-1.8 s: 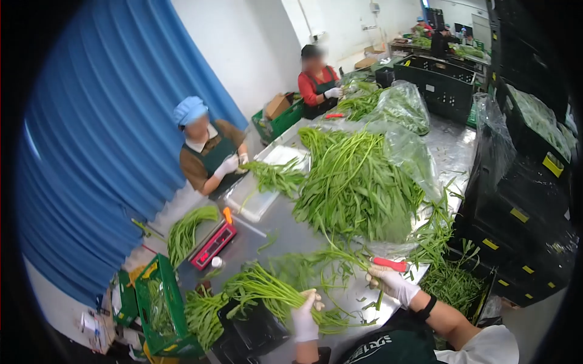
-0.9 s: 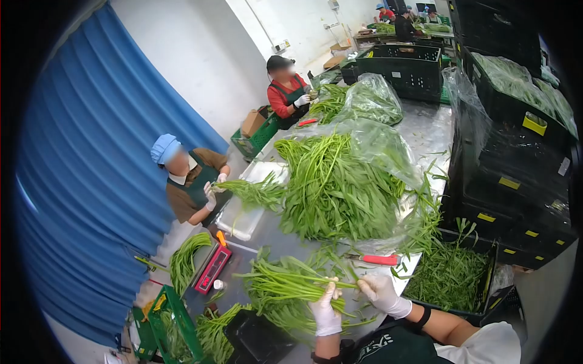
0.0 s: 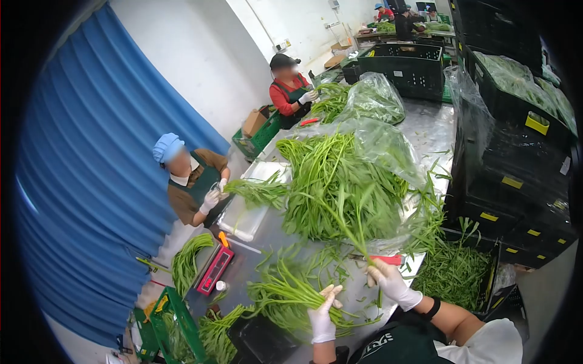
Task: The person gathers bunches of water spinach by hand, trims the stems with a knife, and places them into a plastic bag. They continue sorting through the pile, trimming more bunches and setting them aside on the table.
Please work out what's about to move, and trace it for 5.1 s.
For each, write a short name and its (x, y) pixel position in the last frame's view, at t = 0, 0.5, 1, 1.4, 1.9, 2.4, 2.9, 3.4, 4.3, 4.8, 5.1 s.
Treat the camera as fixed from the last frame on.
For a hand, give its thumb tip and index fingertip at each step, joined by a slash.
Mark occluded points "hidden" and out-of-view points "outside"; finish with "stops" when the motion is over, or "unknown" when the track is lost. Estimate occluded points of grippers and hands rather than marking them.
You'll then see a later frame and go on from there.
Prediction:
large bunch of water spinach: (290, 289) (294, 285) (304, 284) (286, 280) (246, 306) (266, 305) (280, 293) (285, 285) (297, 285) (296, 290) (290, 286)
left hand: (332, 293)/(330, 287) (338, 296)/(341, 290) (343, 309)/(349, 302) (311, 318)/(319, 311) (279, 321)/(276, 313) (309, 302)/(307, 301) (325, 300)/(321, 297) (338, 297)/(330, 293) (335, 299)/(332, 292) (338, 305)/(336, 298) (344, 303)/(343, 298)
right hand: (370, 270)/(366, 273) (358, 298)/(353, 292) (337, 289)/(332, 282) (393, 247)/(396, 247) (349, 313)/(350, 308) (358, 301)/(355, 300) (343, 309)/(342, 302) (336, 291)/(334, 284) (434, 216)/(413, 213) (346, 297)/(349, 295) (361, 276)/(362, 269)

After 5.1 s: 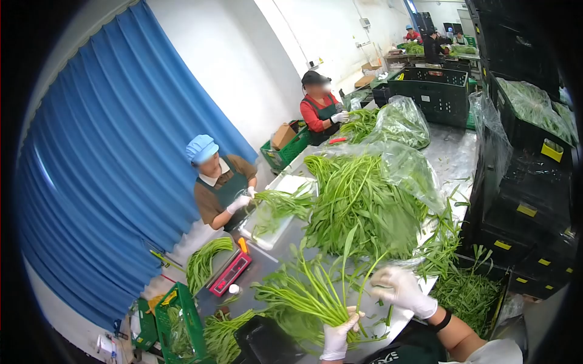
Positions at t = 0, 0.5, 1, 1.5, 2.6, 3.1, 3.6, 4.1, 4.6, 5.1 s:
large bunch of water spinach: (308, 293) (313, 297) (309, 293) (303, 298) (292, 301) (224, 325) (258, 322) (288, 306) (263, 319) (242, 328)
left hand: (357, 314)/(356, 310) (360, 321)/(354, 313) (362, 323)/(359, 319) (346, 321)/(347, 316) (346, 323)/(349, 322) (272, 326)/(259, 315) (311, 320)/(304, 317) (341, 314)/(336, 309) (306, 317)/(308, 314) (277, 333)/(274, 328)
right hand: (376, 289)/(378, 284) (346, 307)/(353, 294) (352, 313)/(355, 305) (439, 219)/(429, 220) (328, 283)/(330, 284) (345, 298)/(347, 294) (350, 289)/(352, 287) (345, 318)/(346, 311) (353, 296)/(351, 284) (325, 324)/(333, 319)

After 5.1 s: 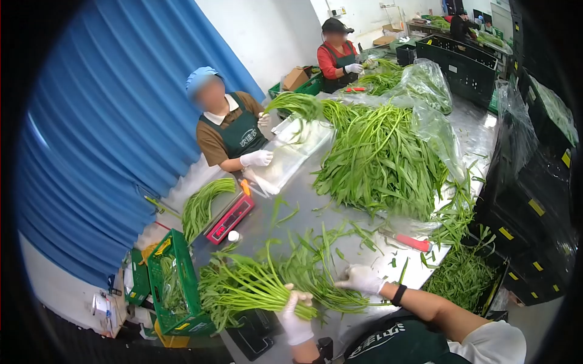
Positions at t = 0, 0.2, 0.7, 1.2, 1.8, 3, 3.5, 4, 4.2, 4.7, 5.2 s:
large bunch of water spinach: (251, 288) (250, 288) (293, 262) (282, 267) (308, 255) (319, 258) (261, 281) (262, 281) (294, 266) (313, 262) (317, 260)
small loose bunch of water spinach: (317, 273) (317, 273) (317, 273) (317, 273) hidden hidden (331, 278) (369, 238) (417, 231) stops
left hand: (294, 294)/(289, 287) (300, 290)/(292, 288) (351, 273)/(341, 264) (328, 268)/(324, 267) (357, 276)/(345, 264) (358, 277)/(355, 272) (301, 292)/(289, 277) (310, 294)/(300, 281) (333, 280)/(321, 265) (352, 278)/(342, 271) (360, 274)/(353, 268)
right hand: (338, 283)/(346, 278) (334, 284)/(339, 283) (356, 280)/(358, 270) (437, 247)/(436, 244) (371, 280)/(366, 280) (383, 291)/(384, 288) (352, 309)/(346, 290) (373, 269)/(361, 257) (409, 251)/(407, 238) (389, 261)/(403, 258) (398, 260)/(403, 263)

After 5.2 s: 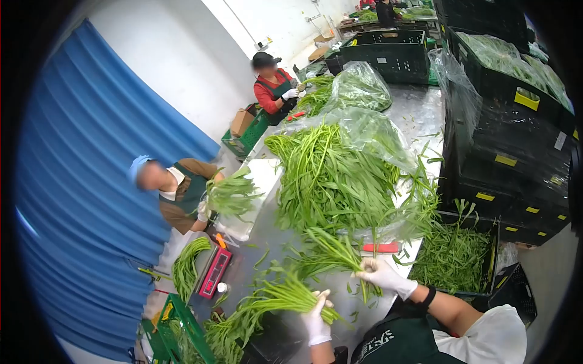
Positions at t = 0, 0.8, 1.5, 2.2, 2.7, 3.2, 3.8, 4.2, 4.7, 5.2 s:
large bunch of water spinach: (281, 295) (278, 291) (269, 288) (267, 293) (270, 294) (280, 294) (290, 295) (261, 296) (283, 294) (306, 281)
left hand: (323, 297)/(317, 293) (314, 293)/(309, 285) (305, 297)/(298, 288) (316, 295)/(305, 291) (306, 293)/(298, 292) (325, 298)/(317, 292) (305, 295)/(309, 293) (284, 306)/(287, 302) (324, 293)/(319, 293) (345, 297)/(337, 292)
right hand: (357, 275)/(363, 276) (332, 291)/(331, 287) (367, 269)/(350, 265) (335, 296)/(331, 290) (373, 251)/(367, 233) (334, 279)/(328, 262) (339, 332)/(323, 307) (371, 276)/(377, 274) (357, 281)/(356, 284) (356, 294)/(361, 293)

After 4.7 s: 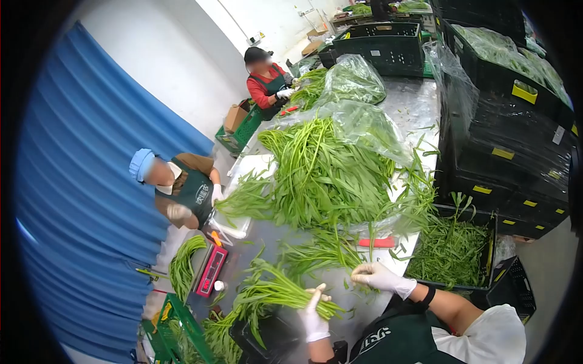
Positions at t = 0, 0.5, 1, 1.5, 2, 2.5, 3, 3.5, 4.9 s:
large bunch of water spinach: (278, 292) (300, 279) (268, 291) (283, 286) (276, 281) (263, 286) (254, 278) (257, 284) (255, 300)
left hand: (319, 291)/(315, 291) (341, 294)/(333, 289) (303, 302)/(295, 295) (310, 284)/(307, 278) (309, 287)/(303, 279) (285, 292)/(284, 286) (291, 307)/(285, 296) (291, 299)/(283, 285) (280, 296)/(278, 294)
right hand: (353, 278)/(352, 281) (352, 292)/(357, 291) (359, 277)/(369, 269) (356, 266)/(355, 262) (342, 288)/(334, 279) (356, 291)/(353, 287) (333, 297)/(328, 286) (335, 276)/(333, 275) (411, 196)/(405, 185)

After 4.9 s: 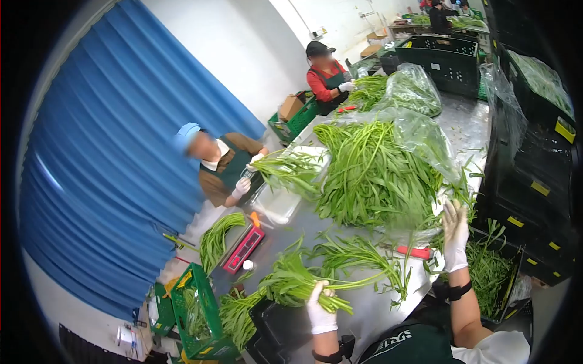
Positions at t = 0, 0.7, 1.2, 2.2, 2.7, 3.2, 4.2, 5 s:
large bunch of water spinach: (293, 283) (316, 270) (313, 279) (305, 279) (313, 270) (316, 268) (322, 265) (291, 275)
left hand: (319, 283)/(317, 282) (352, 286)/(348, 276) (337, 288)/(337, 289) (343, 287)/(337, 282) (354, 292)/(341, 278) (364, 290)/(356, 284) (365, 296)/(358, 288) (332, 293)/(322, 285)
right hand: (457, 210)/(453, 199) (355, 294)/(358, 290) (397, 281)/(403, 278) (391, 265)/(388, 265) (361, 295)/(361, 290) (360, 290)/(362, 273) (369, 253)/(370, 253) (410, 253)/(411, 239)

